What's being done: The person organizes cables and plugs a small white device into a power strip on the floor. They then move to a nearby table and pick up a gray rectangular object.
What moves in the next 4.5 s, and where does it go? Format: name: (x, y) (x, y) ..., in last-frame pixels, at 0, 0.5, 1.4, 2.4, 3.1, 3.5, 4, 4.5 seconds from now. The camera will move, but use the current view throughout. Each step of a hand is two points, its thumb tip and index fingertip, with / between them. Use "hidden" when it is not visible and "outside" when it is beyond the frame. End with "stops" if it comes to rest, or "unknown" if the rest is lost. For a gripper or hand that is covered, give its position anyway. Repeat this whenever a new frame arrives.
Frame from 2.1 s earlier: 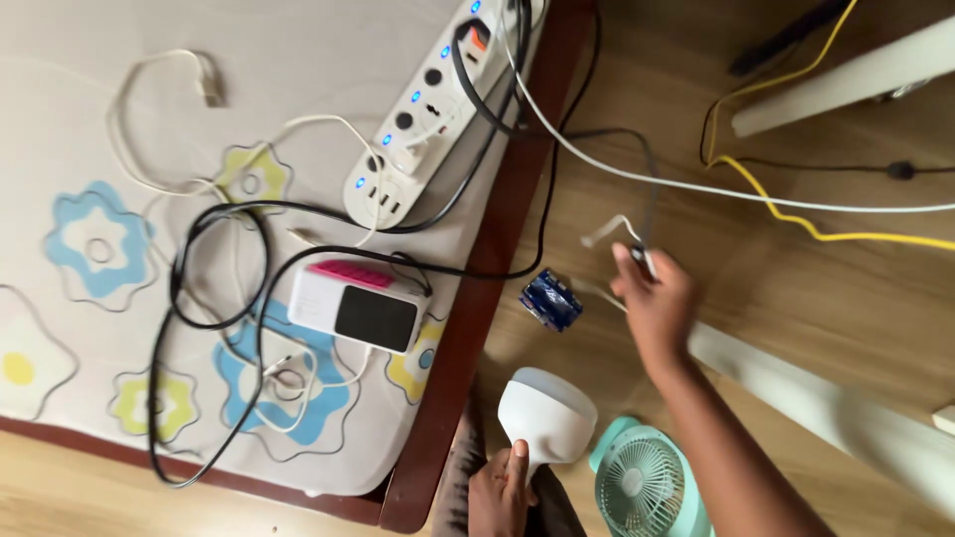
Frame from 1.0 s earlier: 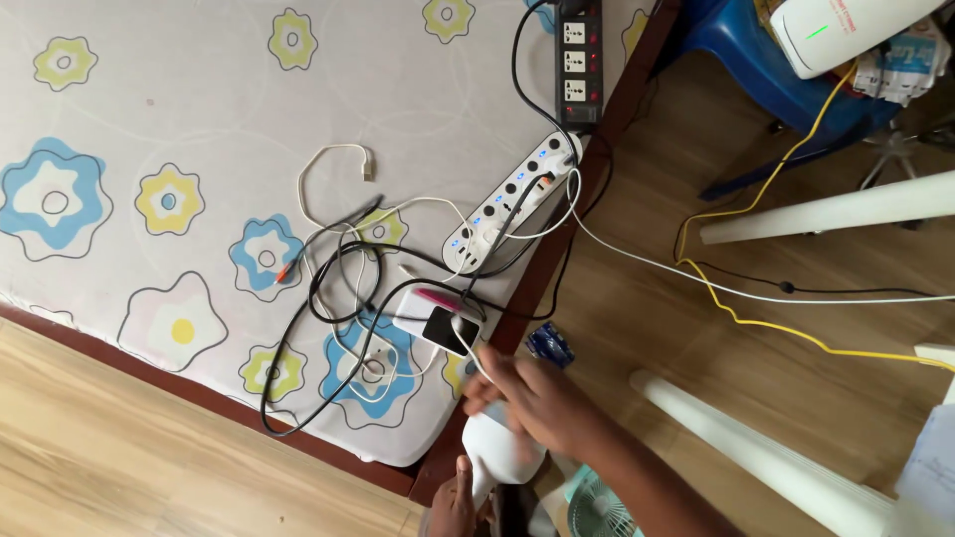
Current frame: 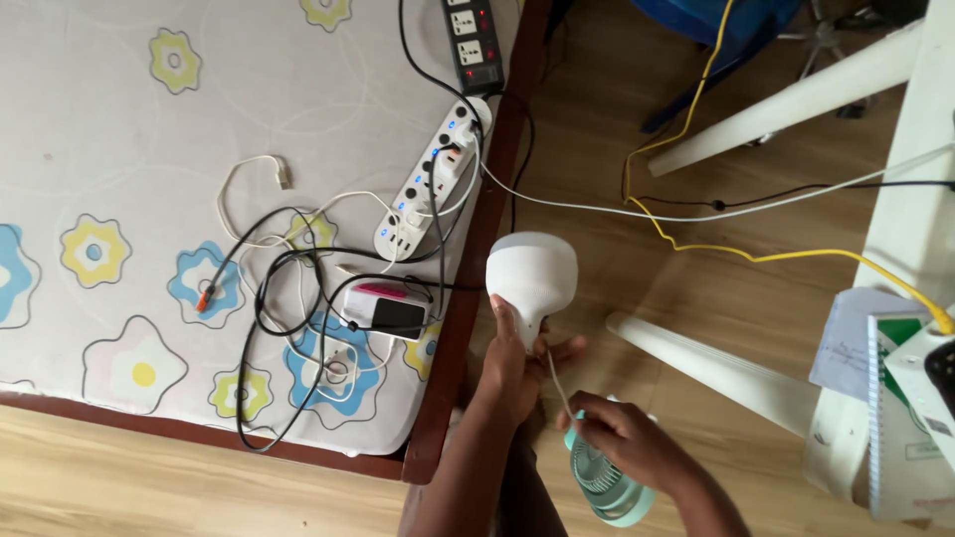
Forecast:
white rechargeable light bulb: (531, 279) (564, 278) (595, 288) (609, 299) (583, 278) (568, 264) (564, 265) (567, 277)
short white USB cable: (563, 395) (657, 415) (733, 438) (749, 453) (750, 438) (686, 459) (699, 469) (717, 487)
left hand: (484, 296)/(541, 321) (521, 310)/(561, 338) (570, 345)/(596, 331) (585, 362)/(611, 358) (570, 330)/(603, 334) (551, 326)/(588, 323) (548, 320)/(583, 318) (553, 336)/(583, 340)
right hand: (576, 425)/(568, 427) (683, 383)/(648, 381) (654, 353)/(655, 331) (632, 372)/(649, 350) (630, 354)/(633, 342) (582, 357)/(605, 335) (598, 358)/(603, 354) (697, 392)/(656, 381)

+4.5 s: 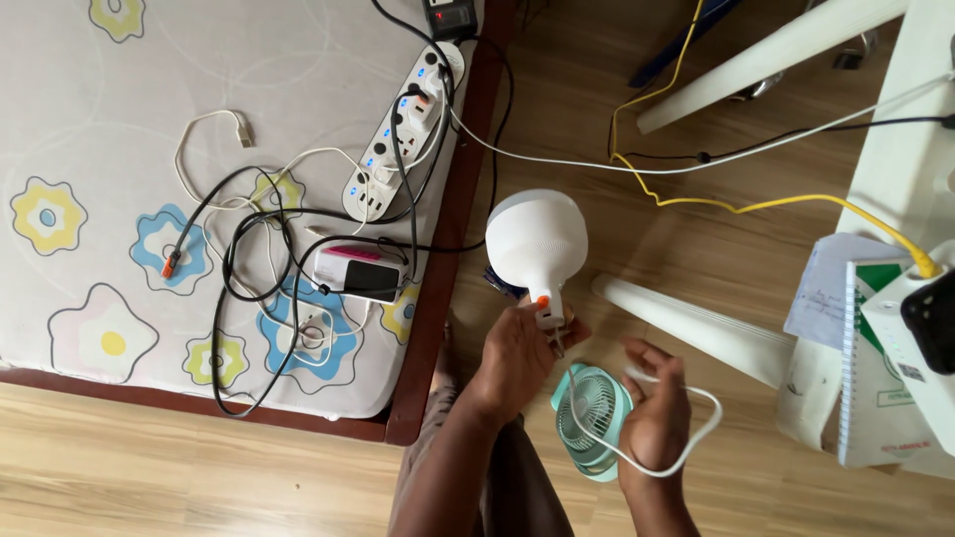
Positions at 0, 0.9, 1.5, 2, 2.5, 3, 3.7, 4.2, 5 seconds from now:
white rechargeable light bulb: (537, 245) (564, 249) (564, 260) (504, 277) (424, 310) (397, 314) (383, 322) (381, 321) (374, 328)
short white USB cable: (686, 455) (687, 430) (670, 431) (591, 403) (437, 436) (371, 438) (345, 431) (335, 426) (352, 435)
left hand: (523, 307)/(554, 310) (572, 327)/(585, 302) (570, 330)/(586, 306) (511, 334)/(531, 325) (404, 358)/(429, 356) (377, 351)/(399, 358) (363, 362)/(382, 371) (351, 366)/(374, 355) (353, 385)/(369, 362)
right hand: (669, 360)/(629, 351) (606, 340)/(612, 325) (589, 342)/(601, 327) (525, 352)/(515, 333) (397, 375)/(400, 366) (353, 379)/(360, 373) (345, 383)/(339, 375) (334, 385)/(334, 377) (336, 391)/(336, 383)

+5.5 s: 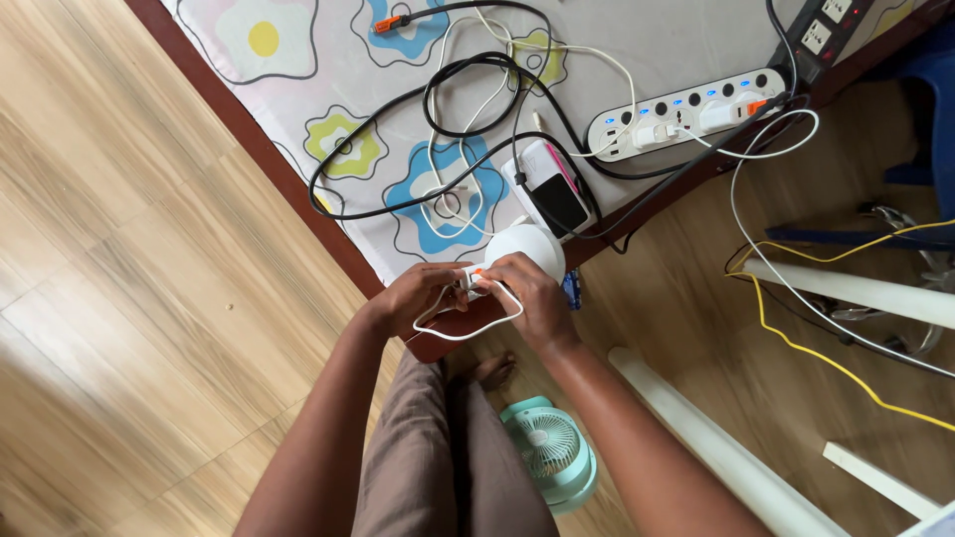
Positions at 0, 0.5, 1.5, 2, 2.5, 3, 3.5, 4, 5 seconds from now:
white rechargeable light bulb: (524, 254) (529, 252) (530, 277) (529, 294) (542, 208) outside outside (647, 36) (660, 49)
short white USB cable: (460, 337) (446, 341) (473, 380) (487, 417) (590, 404) outside (778, 43) (761, 56) (784, 92)
left hand: (459, 270)/(480, 278) (463, 273)/(483, 277) (496, 265)/(500, 308) (525, 322)/(521, 358) (555, 264)/(569, 294) outside/(651, 33) (680, 35)/(664, 83) (660, 69)/(657, 104) (673, 98)/(659, 109)
right hand: (484, 281)/(487, 275) (483, 279)/(483, 278) (523, 335)/(535, 301) (524, 377)/(519, 364) (753, 294)/(748, 284) outside (769, 131)/(780, 116) (765, 138)/(764, 134) (759, 156)/(741, 154)

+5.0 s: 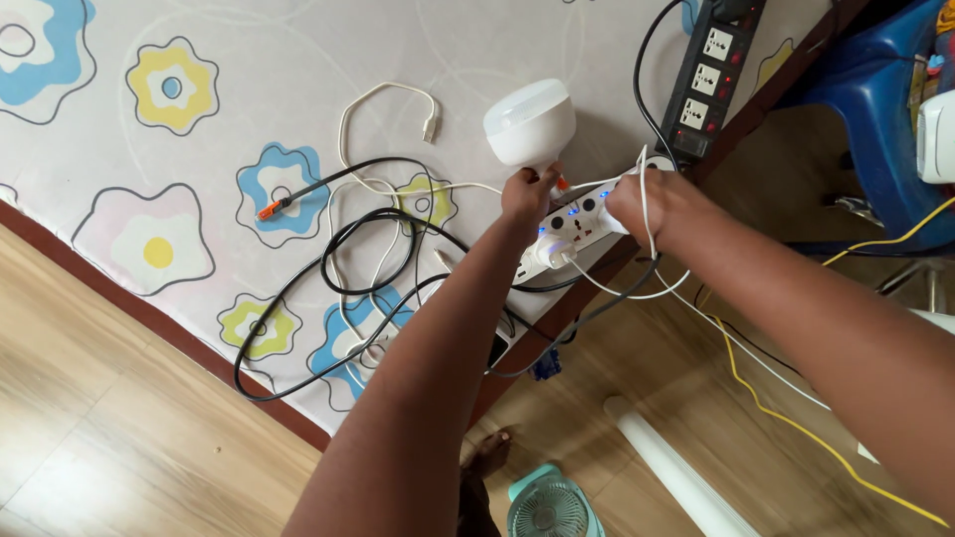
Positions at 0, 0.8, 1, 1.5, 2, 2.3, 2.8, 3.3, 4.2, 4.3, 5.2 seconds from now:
white rechargeable light bulb: (531, 127) (531, 110) (546, 101) (544, 98) (564, 104) (558, 105) (578, 73) (585, 71) (594, 85) (595, 79) (559, 94)
short white USB cable: (643, 154) (664, 115) (676, 125) (699, 115) (690, 126) (708, 119) (710, 107) stops
left hand: (557, 169)/(553, 175) (544, 175)/(549, 156) (550, 164)/(549, 147) (550, 175)/(556, 145) (574, 172)/(553, 151) (574, 189)/(545, 155) (549, 162)/(581, 122) (553, 161)/(582, 132) (581, 128)/(571, 55) (585, 119)/(576, 47) (589, 160)/(555, 150)
right hand: (641, 219)/(625, 218) (653, 175)/(652, 154) (660, 181)/(662, 165) (685, 181)/(689, 165) (686, 154)/(705, 130) (695, 161)/(717, 139) (714, 179)/(736, 157) (705, 186)/(724, 167) (702, 191)/(712, 172) (702, 193)/(711, 174) (655, 221)/(649, 220)

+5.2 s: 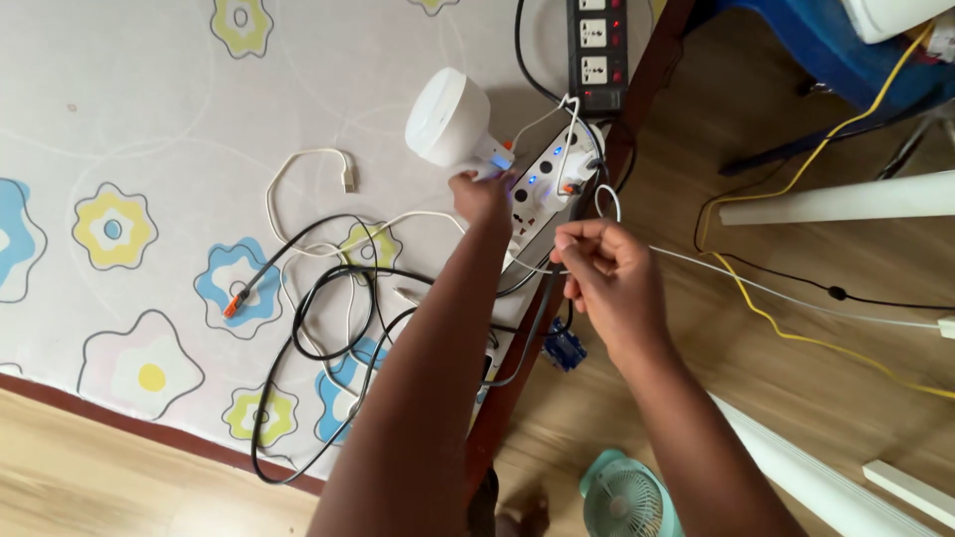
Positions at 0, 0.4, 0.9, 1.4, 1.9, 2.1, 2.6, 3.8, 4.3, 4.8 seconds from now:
white rechargeable light bulb: (452, 124) (447, 128) (435, 121) (424, 112) (424, 106) (439, 101) stops
left hand: (515, 170)/(479, 172) (502, 181)/(460, 183) (472, 195)/(435, 194) (457, 188)/(421, 186) (445, 182)/(407, 179) (443, 207)/(410, 201) (550, 372)/(528, 372) (573, 534)/(596, 480) outside outside
right hand: (560, 243)/(557, 241) (580, 254)/(576, 251) (564, 252)/(560, 246) (482, 219)/(476, 212) (473, 206)/(470, 212) (475, 219)/(471, 225) (548, 348)/(539, 342) (622, 481)/(616, 462) outside outside

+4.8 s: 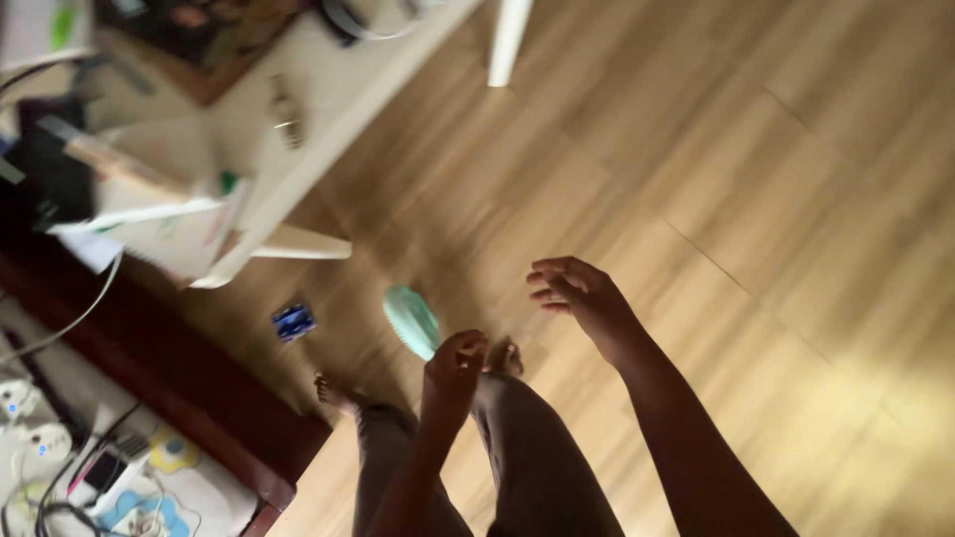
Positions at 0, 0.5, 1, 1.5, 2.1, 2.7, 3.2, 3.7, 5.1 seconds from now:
gray hardcover book: hidden outside outside outside outside outside outside (557, 0) outside
left hand: (483, 350)/(479, 337) (625, 309)/(622, 288) (550, 163)/(544, 145) (488, 70)/(473, 58) (587, 6)/(576, 17) outside outside/(540, 35) outside/(531, 29) outside/(548, 28)
right hand: (549, 273)/(534, 268) (726, 234)/(688, 230) (753, 40)/(712, 51) outside outside outside outside outside outside

